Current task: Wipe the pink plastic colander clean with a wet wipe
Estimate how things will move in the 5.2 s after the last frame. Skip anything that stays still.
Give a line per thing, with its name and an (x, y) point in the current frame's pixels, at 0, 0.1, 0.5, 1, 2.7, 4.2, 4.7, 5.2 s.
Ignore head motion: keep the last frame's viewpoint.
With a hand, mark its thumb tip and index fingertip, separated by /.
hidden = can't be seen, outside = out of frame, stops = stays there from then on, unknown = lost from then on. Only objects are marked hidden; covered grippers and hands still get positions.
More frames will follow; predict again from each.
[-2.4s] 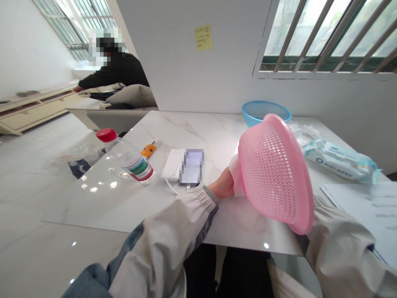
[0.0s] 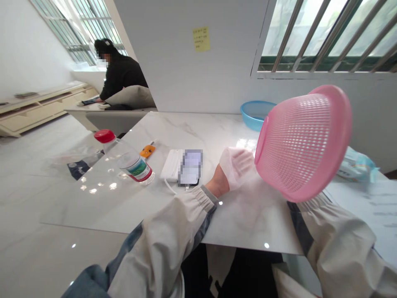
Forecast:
pink plastic colander: hidden hidden (275, 135) (257, 145) (262, 161) (278, 137) (269, 143) (259, 149)
white wet wipe: (236, 165) (236, 164) (232, 164) (225, 163) (241, 190) (240, 173) (240, 173) (236, 181)
left hand: (235, 150)/(246, 151) (235, 150)/(246, 151) (231, 149)/(244, 148) (225, 146)/(244, 146) (256, 163)/(259, 163) (238, 149)/(249, 159) (236, 149)/(250, 159) (245, 154)/(253, 157)

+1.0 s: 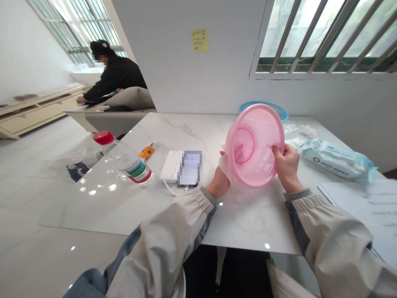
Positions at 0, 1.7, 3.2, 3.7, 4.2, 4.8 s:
pink plastic colander: (255, 146) (260, 162) (276, 138) (267, 144) (257, 150) (264, 137)
white wet wipe: (224, 164) (239, 190) (238, 174) (238, 173) (235, 182) (235, 178)
left hand: (224, 147)/(242, 147) (254, 164)/(257, 164) (236, 150)/(248, 160) (234, 150)/(248, 160) (243, 155)/(251, 158) (241, 153)/(253, 157)
right hand: (274, 145)/(276, 151) (264, 145)/(264, 151) (287, 138)/(287, 150) unknown

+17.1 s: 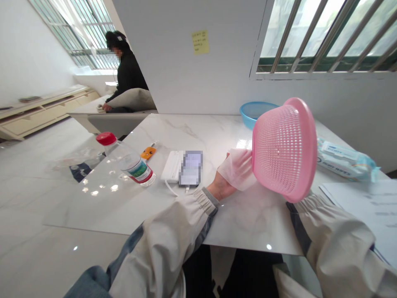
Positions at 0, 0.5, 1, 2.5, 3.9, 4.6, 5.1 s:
pink plastic colander: hidden hidden (270, 127) (285, 108) (256, 123) stops
white wet wipe: (237, 169) (237, 168) (236, 170) (230, 164) (236, 161) (237, 163) (232, 167)
left hand: (230, 151)/(253, 151) (230, 150)/(253, 151) (228, 151)/(249, 151) (222, 148)/(235, 145) (241, 158)/(237, 152) (241, 171)/(240, 158) (247, 172)/(241, 147)

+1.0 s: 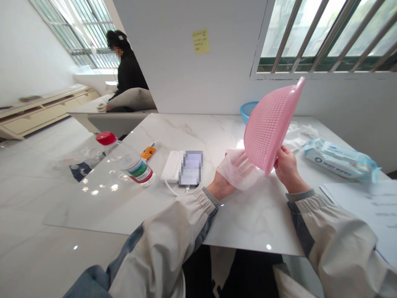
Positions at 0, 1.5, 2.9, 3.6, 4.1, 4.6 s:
pink plastic colander: (271, 127) (287, 108) (257, 123) (256, 125) (257, 123) (253, 127)
white wet wipe: (238, 170) (231, 164) (237, 161) (238, 163) (233, 167) (230, 164)
left hand: (229, 151)/(250, 151) (223, 147)/(237, 144) (242, 158)/(238, 152) (242, 171)/(242, 158) (249, 172)/(242, 146) (241, 156)/(236, 150)
right hand: (270, 141)/(274, 148) (266, 148)/(272, 137) (256, 153)/(262, 138) (255, 154)/(258, 140) (257, 154)/(258, 142) (253, 156)/(255, 140)

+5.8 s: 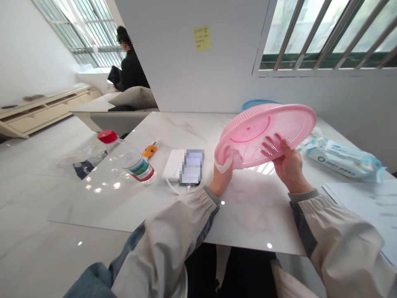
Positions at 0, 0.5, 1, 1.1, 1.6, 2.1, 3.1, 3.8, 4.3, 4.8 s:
pink plastic colander: (265, 135) (259, 138) (266, 141) (265, 141) (270, 139) (269, 136) (269, 133) (277, 141) stops
white wet wipe: hidden (218, 161) (221, 161) (220, 161) (222, 162) stops
right hand: (281, 138)/(274, 134) (269, 151)/(268, 140) (286, 137)/(280, 137) (287, 136)/(280, 137) (289, 136)/(280, 137) (284, 137)/(272, 137) (272, 142)/(273, 141) (283, 138)/(287, 139) stops

